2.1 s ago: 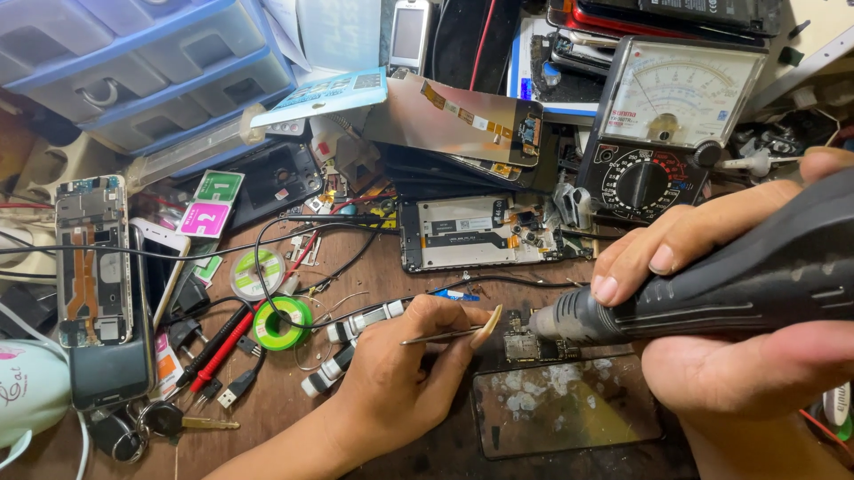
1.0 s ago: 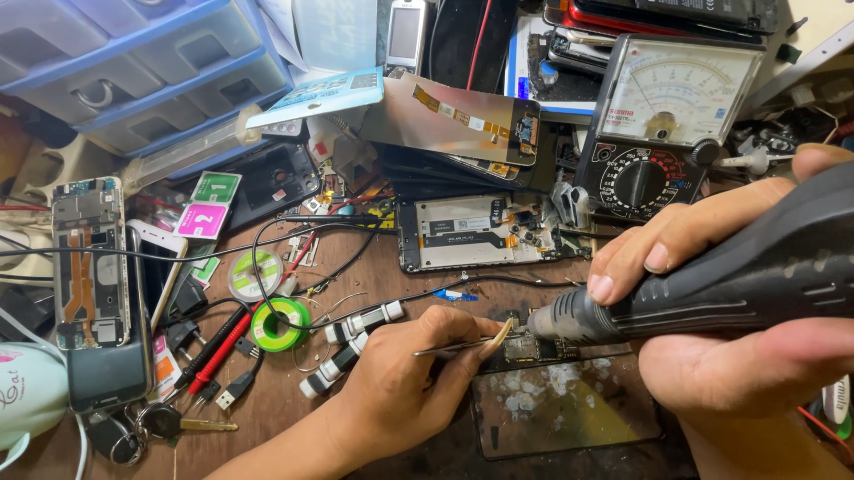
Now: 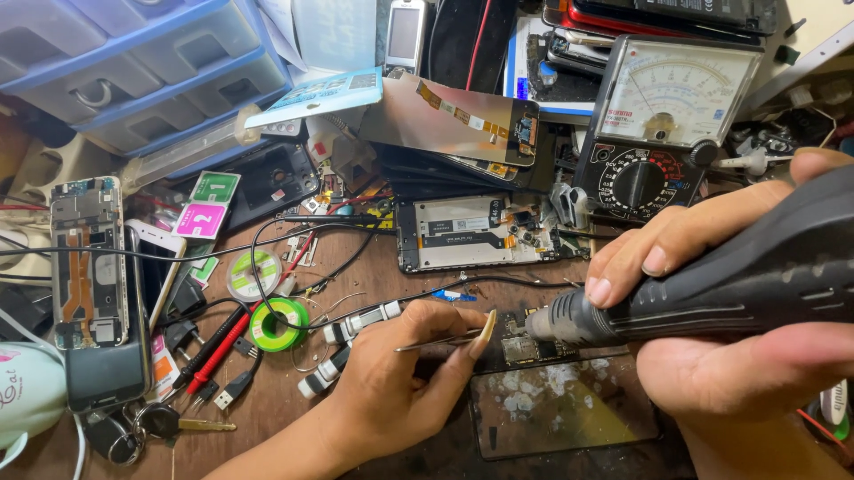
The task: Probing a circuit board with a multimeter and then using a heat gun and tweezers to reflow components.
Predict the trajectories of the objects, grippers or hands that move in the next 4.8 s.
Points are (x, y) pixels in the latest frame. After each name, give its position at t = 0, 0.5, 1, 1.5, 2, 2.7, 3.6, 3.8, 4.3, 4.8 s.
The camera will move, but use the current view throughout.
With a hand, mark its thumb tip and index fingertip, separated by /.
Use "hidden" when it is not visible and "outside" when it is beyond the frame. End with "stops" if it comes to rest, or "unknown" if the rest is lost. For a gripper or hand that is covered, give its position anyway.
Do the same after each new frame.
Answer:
black heat gun: (725, 284) (716, 290) (707, 293) (707, 294) (706, 293) (703, 291) (693, 289) stops
metal tweezers: (442, 341) (445, 352) (451, 354) (452, 355) (448, 340) stops
right hand: outside/(786, 161) (841, 375)/(791, 161) (813, 368)/(678, 254) (805, 367)/(676, 263) (803, 359)/(677, 260) (804, 367)/(682, 228) (783, 353)/(675, 254) stops

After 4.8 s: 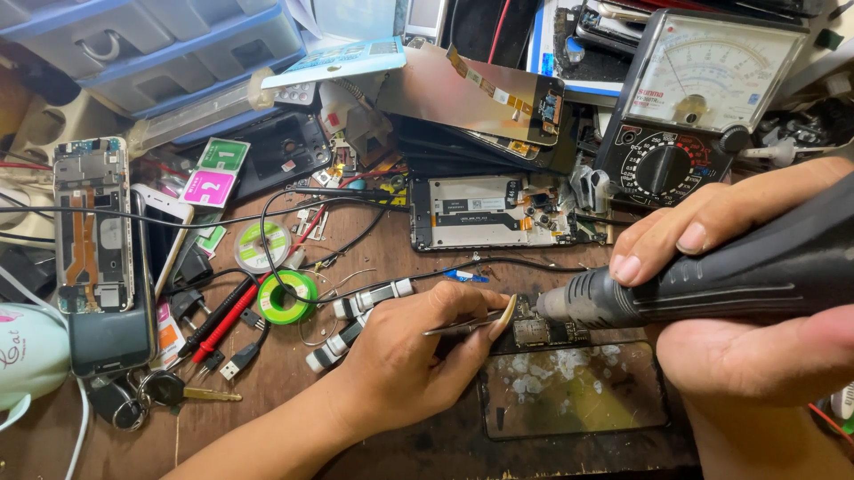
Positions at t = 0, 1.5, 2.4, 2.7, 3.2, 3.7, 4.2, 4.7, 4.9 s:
left hand: (495, 327)/(494, 300) (487, 316)/(483, 298) (485, 314)/(485, 297) (484, 316)/(481, 301) (486, 317)/(479, 302) (490, 325)/(487, 307) (496, 329)/(485, 316) stops
right hand: outside/(711, 239) outside/(708, 240) outside/(712, 241) outside/(706, 237) outside/(715, 237) outside/(709, 242) outside/(811, 145) outside/(827, 140) outside/(821, 129)

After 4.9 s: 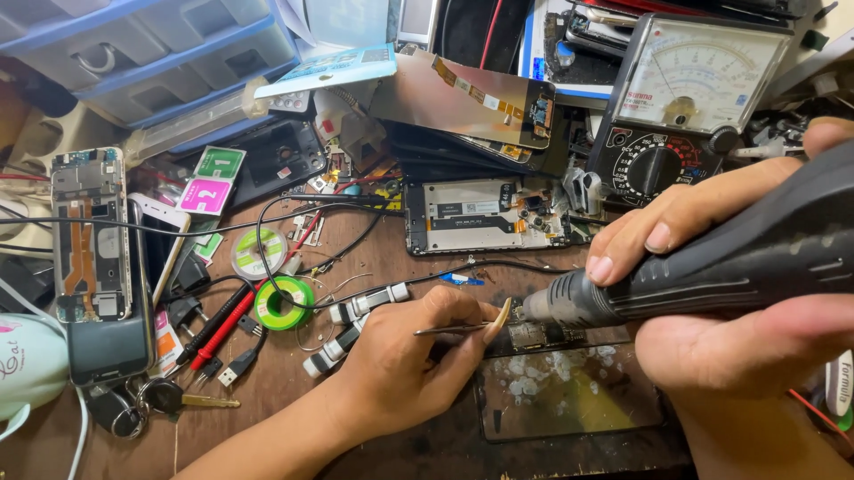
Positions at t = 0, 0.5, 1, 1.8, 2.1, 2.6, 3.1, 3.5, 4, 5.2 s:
right hand: (849, 327)/(799, 131) (850, 331)/(802, 126) (848, 341)/(802, 130) (850, 344)/(782, 139) (853, 346)/(763, 148) (848, 342)/(770, 147) outside/(790, 146) (847, 347)/(779, 140) (852, 342)/(805, 138) outside/(790, 142)

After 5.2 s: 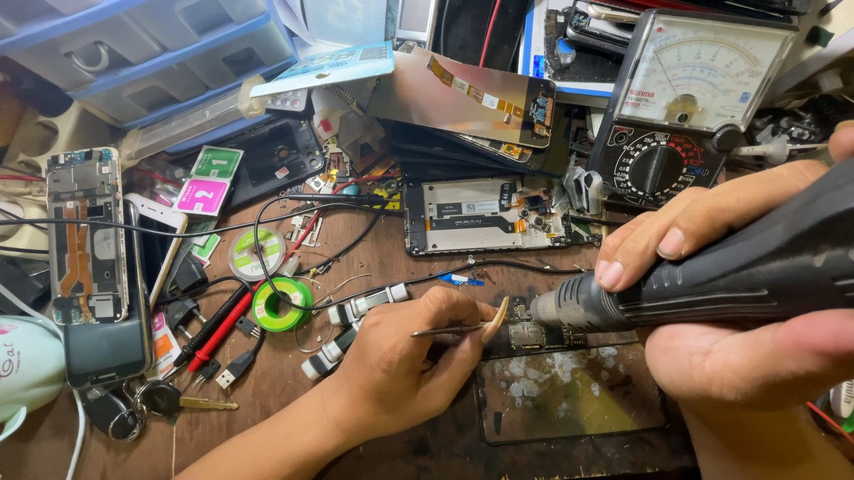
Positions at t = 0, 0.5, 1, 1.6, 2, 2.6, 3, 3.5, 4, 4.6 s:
left hand: (488, 331)/(476, 321) (486, 331)/(478, 321) (487, 330)/(476, 319) (487, 330)/(476, 319) (486, 330)/(475, 319) (485, 330)/(474, 319) (486, 330)/(475, 319) (482, 326)/(474, 316) (482, 326)/(477, 311) (479, 323)/(481, 302)
right hand: outside/(796, 141) outside/(800, 146) outside/(807, 138) outside/(772, 153) outside/(801, 138) outside/(812, 139) outside/(794, 144) outside/(714, 211) outside/(818, 140) outside/(807, 140)

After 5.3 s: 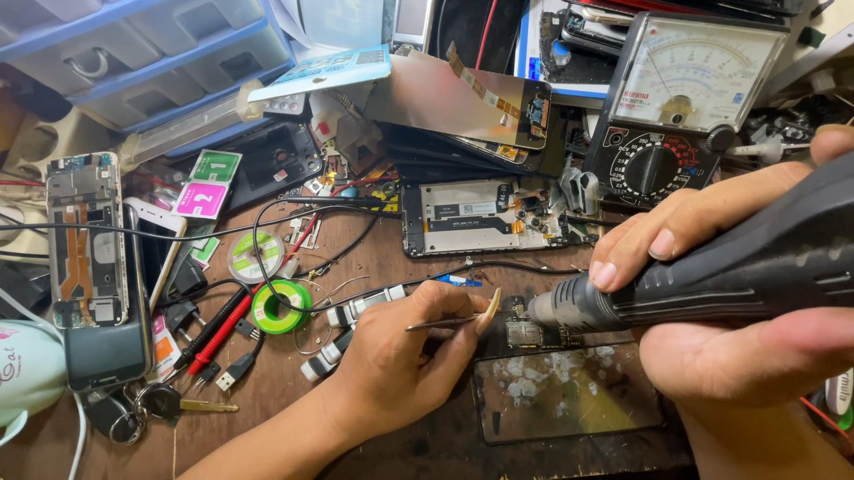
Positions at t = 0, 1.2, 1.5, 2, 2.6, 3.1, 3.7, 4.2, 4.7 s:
right hand: outside/(795, 144) outside/(803, 146) (850, 350)/(810, 141) outside/(809, 126) outside/(779, 141) outside/(782, 147) (837, 344)/(785, 130) (836, 350)/(785, 133) (830, 346)/(793, 133)

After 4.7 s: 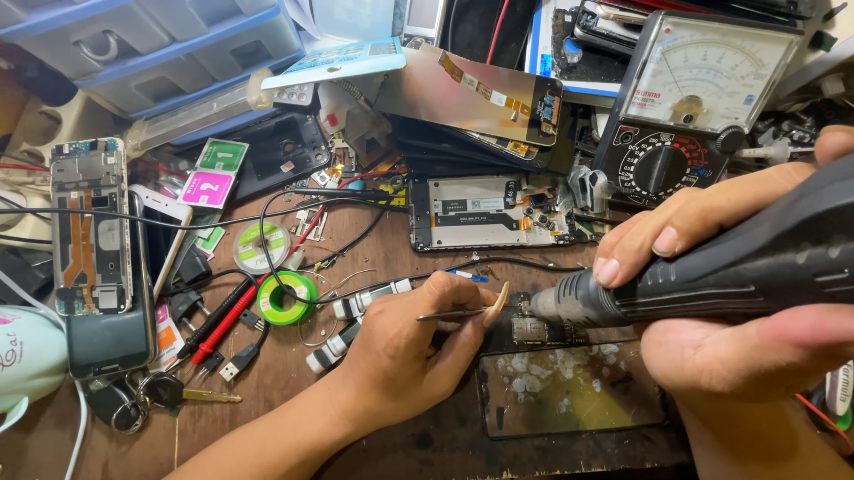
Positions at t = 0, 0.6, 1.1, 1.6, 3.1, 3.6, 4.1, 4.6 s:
left hand: (487, 316)/(484, 296) (488, 316)/(483, 298) (488, 315)/(484, 297) (488, 315)/(484, 297) (492, 328)/(491, 310) stops

